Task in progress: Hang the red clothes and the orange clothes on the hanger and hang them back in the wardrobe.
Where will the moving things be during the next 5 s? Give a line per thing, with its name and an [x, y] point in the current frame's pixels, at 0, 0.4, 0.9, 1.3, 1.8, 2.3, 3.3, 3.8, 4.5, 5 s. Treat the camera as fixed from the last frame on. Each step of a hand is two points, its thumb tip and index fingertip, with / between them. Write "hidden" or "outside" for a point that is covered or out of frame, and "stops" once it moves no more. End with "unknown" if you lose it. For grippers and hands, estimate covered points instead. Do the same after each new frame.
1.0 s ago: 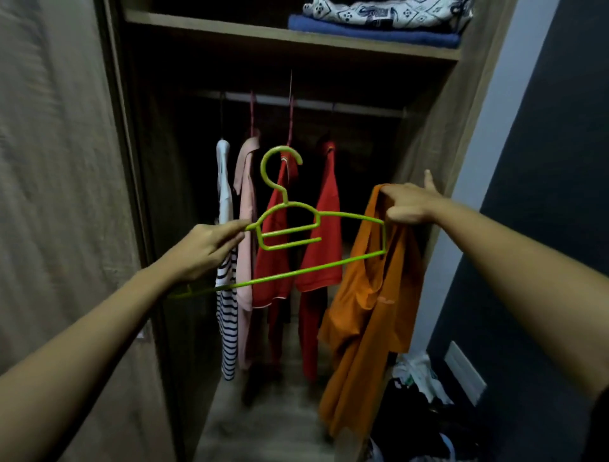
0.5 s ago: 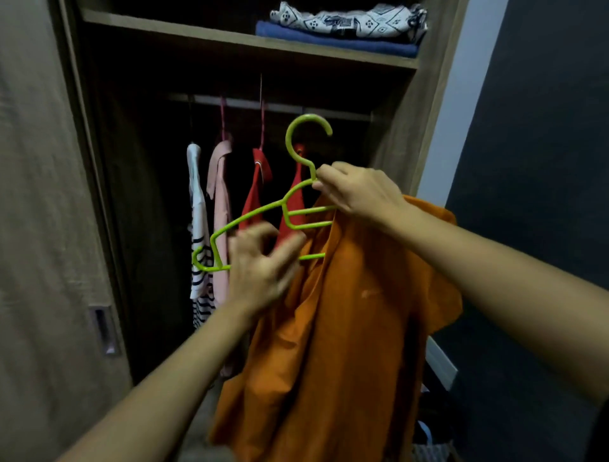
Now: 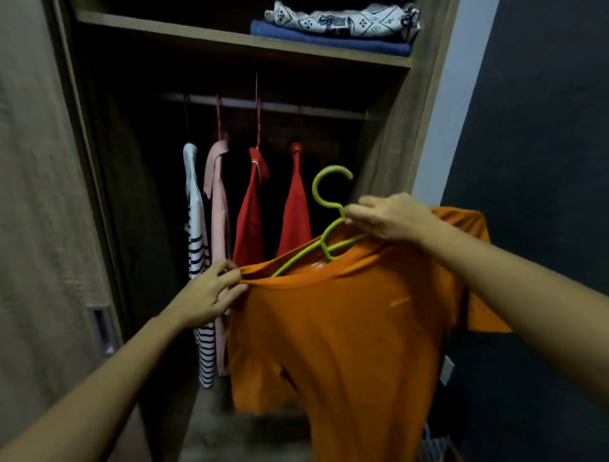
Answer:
lime green plastic hanger: [344, 238] [313, 258] [298, 233] [287, 224] [319, 225] [347, 181] [329, 139] [334, 142] [334, 142] hidden
orange t-shirt: [357, 348] [304, 361] [270, 356] [280, 350] [294, 348] [321, 292] [338, 250] [335, 252] [339, 232] [339, 232]
left hand: [251, 283]/[242, 288] [267, 262]/[279, 224] [220, 230]/[232, 222] [206, 234]/[211, 227] [290, 234]/[278, 239] [316, 174]/[310, 186] [297, 164]/[294, 156] [300, 172]/[284, 152] [236, 296]/[224, 272] [96, 307]/[101, 276]
right hand: [348, 217]/[349, 210] [322, 241]/[320, 233] [349, 229]/[343, 248] [342, 225]/[334, 224] [313, 217]/[306, 219] [334, 186]/[333, 187] [329, 158]/[331, 158] [340, 179]/[354, 161] [279, 315]/[291, 281] [131, 404]/[144, 359]

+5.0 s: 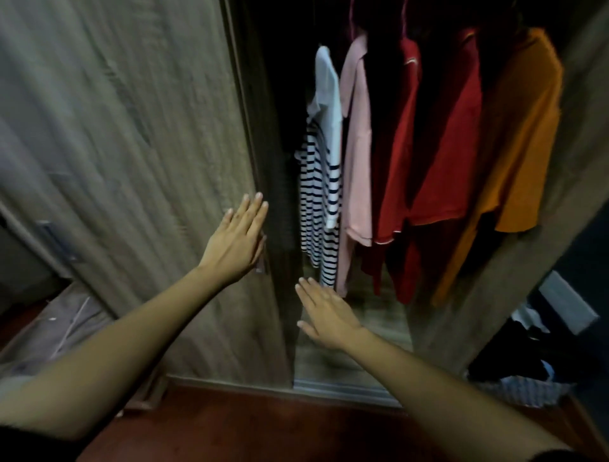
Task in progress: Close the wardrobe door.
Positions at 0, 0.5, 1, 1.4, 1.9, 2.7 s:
wooden sliding wardrobe door: [171, 162] [164, 160] [188, 162] [254, 165] [333, 170] [430, 172]
left hand: [262, 235]/[259, 205] [231, 214]/[240, 184] [250, 215]/[265, 185] [313, 213]/[332, 191] [421, 207]/[451, 187] [537, 213]/[573, 191]
right hand: [298, 320]/[300, 282] [251, 280]/[246, 260] [270, 276]/[262, 260] [325, 279]/[318, 263] [413, 291]/[403, 269] [508, 292]/[493, 275]

